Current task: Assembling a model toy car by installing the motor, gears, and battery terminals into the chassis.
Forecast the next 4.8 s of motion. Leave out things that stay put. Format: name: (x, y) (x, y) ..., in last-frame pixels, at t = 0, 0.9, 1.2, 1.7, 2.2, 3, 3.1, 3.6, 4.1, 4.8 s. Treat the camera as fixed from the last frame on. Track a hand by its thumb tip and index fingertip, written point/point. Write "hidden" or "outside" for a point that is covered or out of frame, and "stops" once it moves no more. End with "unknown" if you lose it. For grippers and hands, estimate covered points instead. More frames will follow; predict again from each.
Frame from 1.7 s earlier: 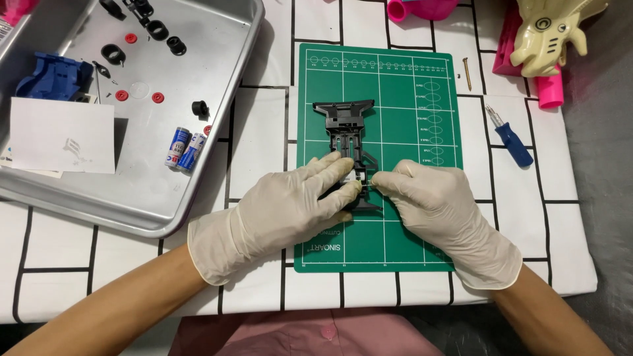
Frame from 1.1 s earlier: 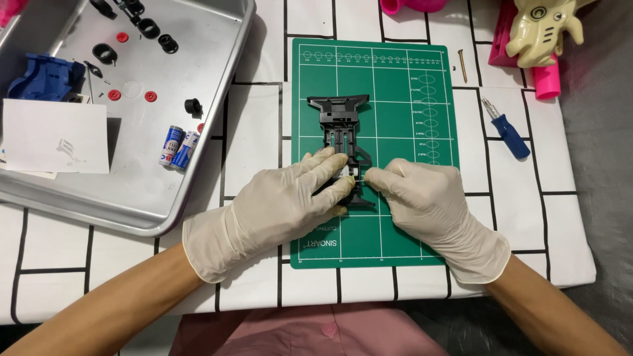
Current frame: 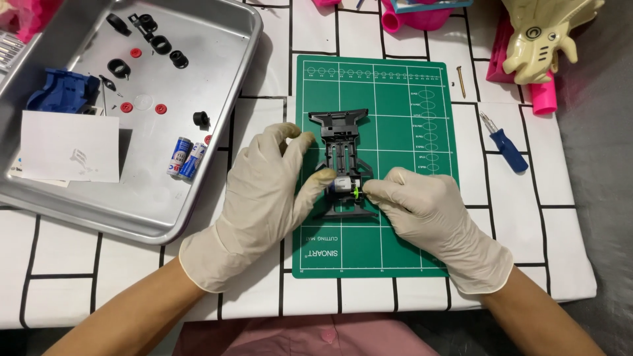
black toy car chassis with motor: (342, 161) (337, 135) (337, 137) (330, 135) (326, 134) (320, 140) (321, 140) (323, 141) stops
black wheel with metal axle: hidden hidden (364, 179) (393, 171) (388, 172) (376, 171) (376, 173) (375, 174) (372, 176) (368, 181)
left hand: (332, 176)/(311, 137) (355, 168)/(340, 137) (355, 177)/(338, 143) (350, 174)/(334, 137) (344, 171)/(334, 135) (339, 173)/(329, 147) (339, 174)/(329, 148) (341, 175)/(330, 149) (341, 177)/(331, 149) (344, 179)/(336, 151)
right hand: (374, 189)/(366, 188) (368, 170)/(359, 172) (374, 174)/(363, 175) (375, 187)/(378, 155) (390, 183)/(387, 154) (380, 185)/(381, 157) (380, 186)/(381, 158) (377, 188)/(378, 161) (375, 189)/(376, 163) (369, 194)/(370, 170)

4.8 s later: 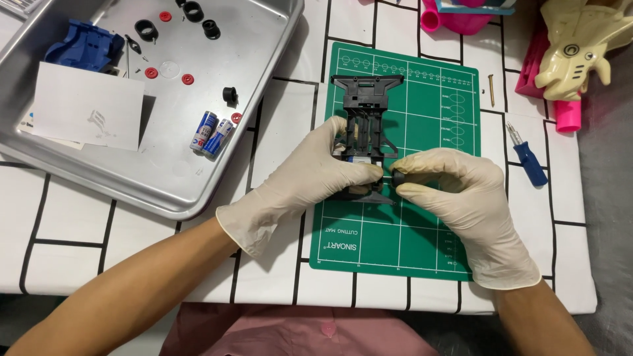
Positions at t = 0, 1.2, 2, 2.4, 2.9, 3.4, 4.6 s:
black toy car chassis with motor: (364, 134) (363, 134) (364, 133) (365, 134) (365, 135) (363, 133) (377, 132)
left hand: (379, 174)/(369, 144) (377, 172)/(366, 145) (385, 174)/(367, 144) (386, 176)/(368, 146) (383, 176)/(365, 145) (385, 175)/(365, 143) (382, 169)/(379, 128)
right hand: (397, 192)/(402, 168) (396, 191)/(402, 166) (391, 190)/(403, 167) (390, 191)/(400, 171) (386, 190)/(397, 170) (385, 188)/(394, 161) (420, 161)/(415, 111)

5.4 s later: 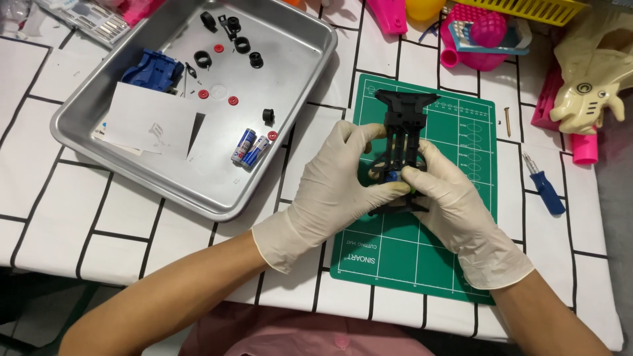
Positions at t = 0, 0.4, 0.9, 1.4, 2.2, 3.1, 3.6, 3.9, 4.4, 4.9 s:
black toy car chassis with motor: (403, 148) (424, 142) (422, 139) (431, 137) (433, 139) (430, 141) stops
black wheel hub: (268, 116) (268, 116) (321, 120) (384, 162) (388, 167) (388, 170) (390, 173) stops
left hand: (407, 188)/(385, 129) (283, 83)/(301, 77) (325, 135)/(335, 118) (387, 173)/(391, 153) (391, 180)/(395, 158) (389, 182)/(394, 162) (391, 186)/(394, 164) stops
right hand: (404, 165)/(394, 140) (420, 161)/(413, 136) (417, 158)/(414, 133) (421, 163)/(421, 131) (417, 169)/(425, 129) (415, 170)/(425, 131) (414, 172)/(426, 135) (413, 174)/(425, 139) stops

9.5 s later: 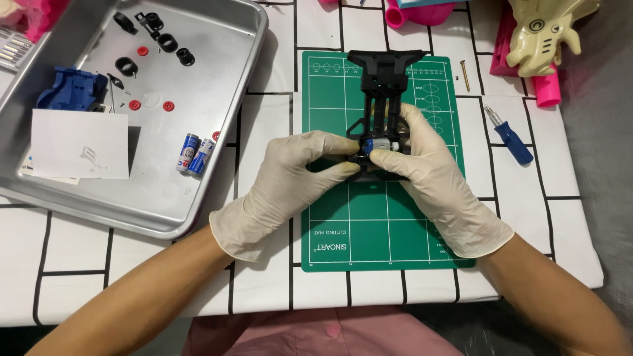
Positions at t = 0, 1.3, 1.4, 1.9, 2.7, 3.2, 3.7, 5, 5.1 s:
left hand: (357, 169)/(355, 147) (350, 172)/(350, 154) (352, 175)/(352, 155) (352, 175)/(353, 155) (354, 179)/(356, 160) (352, 177)/(353, 156) (353, 174)/(354, 153) (353, 166)/(351, 156) (351, 164)/(349, 163)
right hand: (371, 149)/(375, 106) (397, 171)/(385, 124) (400, 171)/(396, 114) (402, 170)/(393, 124) (408, 169)/(400, 120) (401, 166)/(389, 123) (401, 135)/(393, 133) stops

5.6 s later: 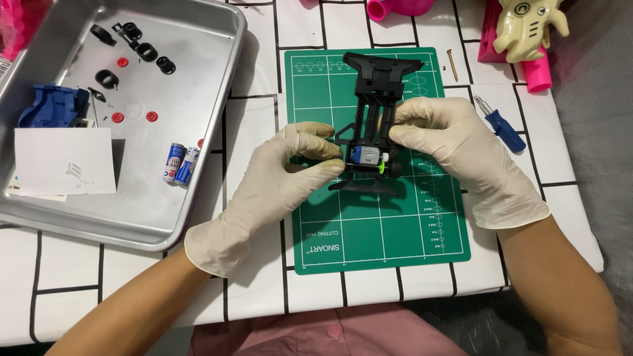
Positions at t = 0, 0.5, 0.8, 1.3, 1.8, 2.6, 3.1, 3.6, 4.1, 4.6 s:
black toy car chassis with motor: (374, 121) (376, 118) (375, 119) (375, 120) (374, 121) (372, 124) (349, 143) (343, 146) (345, 146) (354, 137)
black wheel with metal axle: (394, 169) (394, 167) (396, 169) (396, 169) (395, 169) (394, 171) (373, 186) (369, 190) (372, 188) (381, 180)
left hand: (339, 167)/(335, 160) (338, 170)/(335, 156) (340, 169)/(336, 161) (339, 172)/(337, 155) (340, 171)/(336, 155) (336, 165)/(330, 164) (350, 179)/(339, 121) (350, 184)/(351, 155) (352, 184)/(353, 153) (346, 180)/(344, 132)
right hand: (391, 132)/(382, 126) (392, 131)/(382, 126) (391, 132)/(384, 128) (392, 132)/(386, 130) (391, 133)/(383, 130) (389, 134)/(382, 132) (366, 152)/(357, 148) (360, 156)/(352, 154) (362, 153)/(355, 150) (374, 147)/(364, 137)

